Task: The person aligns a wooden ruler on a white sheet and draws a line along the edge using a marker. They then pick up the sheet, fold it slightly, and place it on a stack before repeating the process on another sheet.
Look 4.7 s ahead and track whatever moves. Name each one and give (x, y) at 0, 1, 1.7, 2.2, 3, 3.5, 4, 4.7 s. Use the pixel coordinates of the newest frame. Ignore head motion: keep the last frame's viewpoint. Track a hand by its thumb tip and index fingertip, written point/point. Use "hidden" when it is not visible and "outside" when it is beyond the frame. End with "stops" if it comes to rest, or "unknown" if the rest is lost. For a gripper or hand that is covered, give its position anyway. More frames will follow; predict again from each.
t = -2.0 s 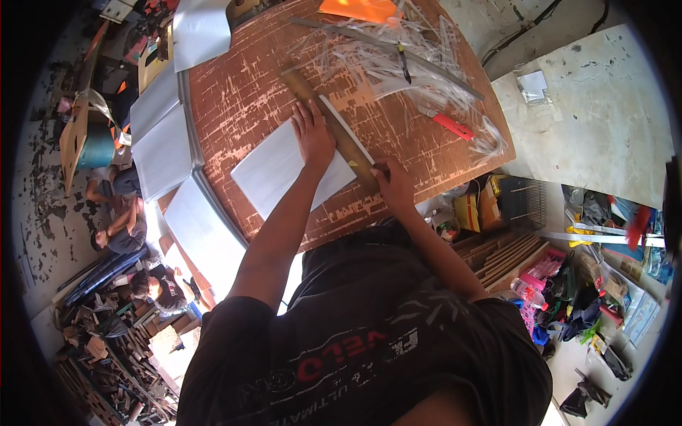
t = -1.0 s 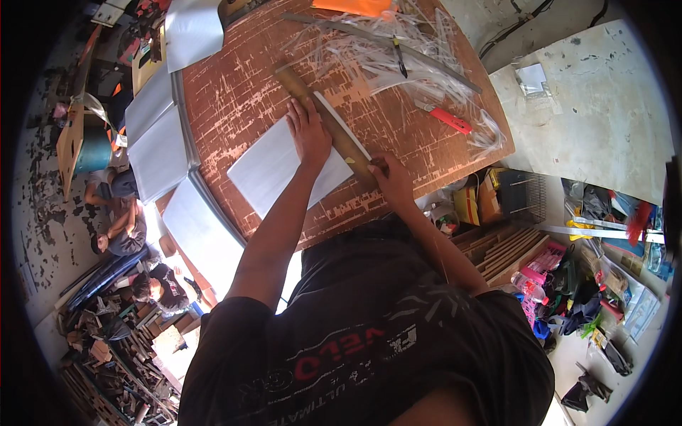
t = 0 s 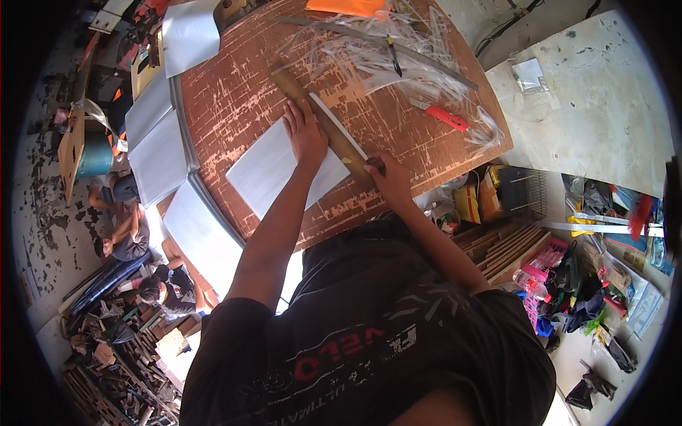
red utility knife: (445, 117) (445, 117) (445, 117) (445, 117) (437, 114) (447, 118) (359, 116) (325, 103)
right hand: (368, 164)/(371, 153) (367, 165)/(371, 154) (366, 165)/(371, 153) (365, 164)/(369, 152) (441, 118)/(444, 101) (445, 125)/(449, 111) (356, 117)/(357, 122) (322, 108)/(330, 105)

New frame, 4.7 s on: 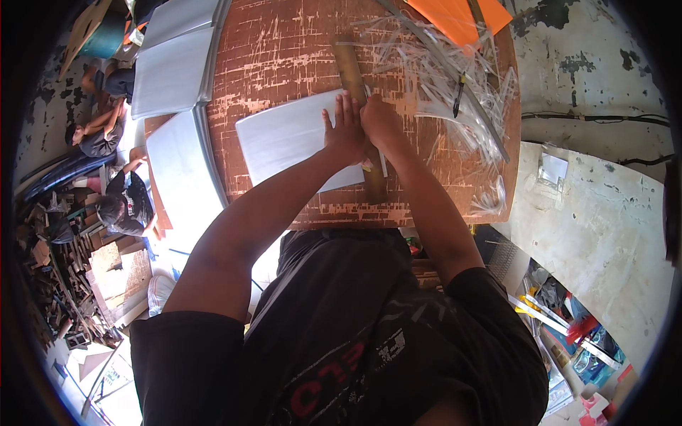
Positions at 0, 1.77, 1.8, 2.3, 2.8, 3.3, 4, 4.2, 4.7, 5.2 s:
red utility knife: (372, 100) (376, 98) (374, 96) (371, 100) (386, 191) (388, 116) (376, 124) (383, 169) (394, 152) (367, 98)
right hand: (365, 101)/(373, 102) (373, 99)/(382, 105) (369, 93)/(378, 99) (365, 102)/(373, 108) (385, 188)/(393, 189) (384, 116)/(392, 122) (371, 124)/(380, 129) (378, 170)/(386, 169) (388, 152)/(395, 156) (358, 93)/(368, 98)

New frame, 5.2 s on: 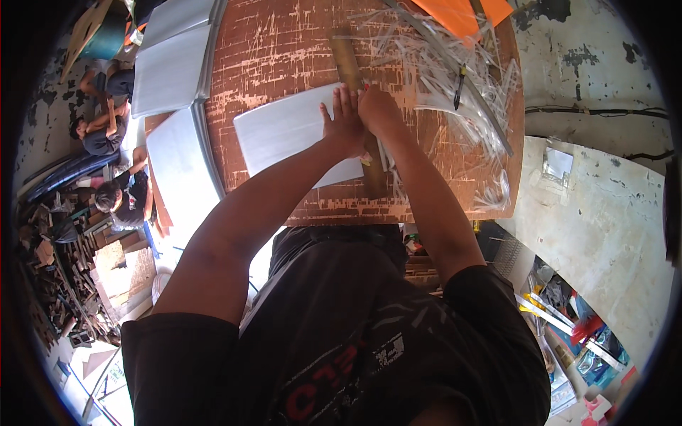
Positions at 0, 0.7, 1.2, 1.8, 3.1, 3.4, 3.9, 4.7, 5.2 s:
red utility knife: (365, 91) (381, 161) (398, 167) (368, 91) (381, 89) (371, 89) (377, 104) (438, 184) (398, 186)
right hand: (357, 86)/(367, 91) (378, 160)/(386, 161) (394, 164)/(402, 167) (359, 92)/(370, 98) (369, 85)/(376, 92) (356, 89)/(366, 95) (360, 105)/(368, 105) (427, 167)/(427, 178) (375, 170)/(395, 162)

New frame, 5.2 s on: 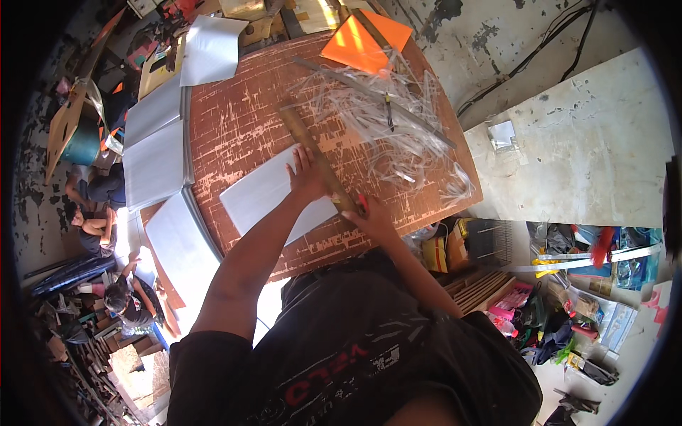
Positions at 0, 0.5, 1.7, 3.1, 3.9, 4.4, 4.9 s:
wooden ruler: (320, 163) (321, 158) (359, 155) (353, 151) stops
red utility knife: (362, 202) (361, 197) (410, 190) (404, 199) stops
white plastic sheets: (279, 196) (284, 202) (291, 203) (289, 212) (317, 186) (281, 164) (161, 147)
left hand: (334, 195)/(306, 146) (297, 166)/(277, 145) (274, 183)/(254, 151) (268, 196)/(259, 178) (285, 187)/(286, 175) (259, 181)/(263, 167) (164, 167)/(161, 161)
right hand: (347, 207)/(361, 196) (350, 208)/(363, 185) (408, 184)/(418, 173) (319, 222)/(319, 207) (357, 196)/(350, 172) (350, 173)/(345, 151) (368, 202)/(361, 193)

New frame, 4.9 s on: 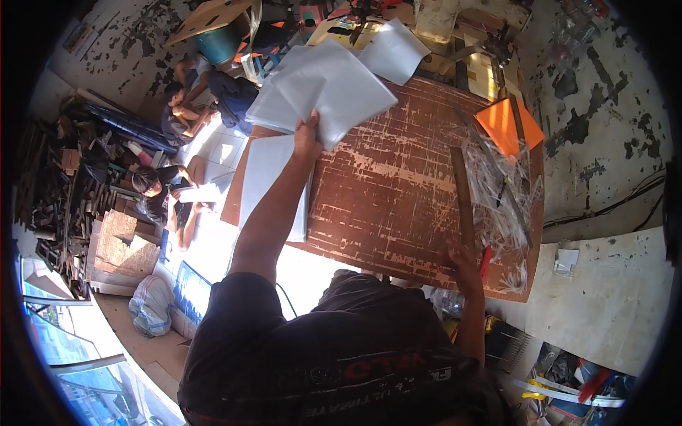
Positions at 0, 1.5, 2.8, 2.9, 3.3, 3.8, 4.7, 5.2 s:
white plastic sheets: (332, 91) (299, 100) stops
white plastic sheets: (266, 183) (266, 183) (278, 182) (277, 181) (278, 178) (433, 181) (422, 213) (420, 216)
left hand: (316, 108)/(315, 101) (290, 120)/(288, 125) (316, 179)/(298, 164) (313, 178)/(297, 164) (291, 172)/(290, 166) (383, 160)/(386, 152) (394, 204)/(396, 189) (392, 208)/(394, 190)
right hand: (453, 248)/(449, 239) (454, 250)/(449, 246) (443, 247)/(438, 240) (444, 247)/(439, 240) (444, 247)/(439, 240) (449, 217)/(437, 206) (435, 225)/(430, 221) (435, 229)/(434, 224)

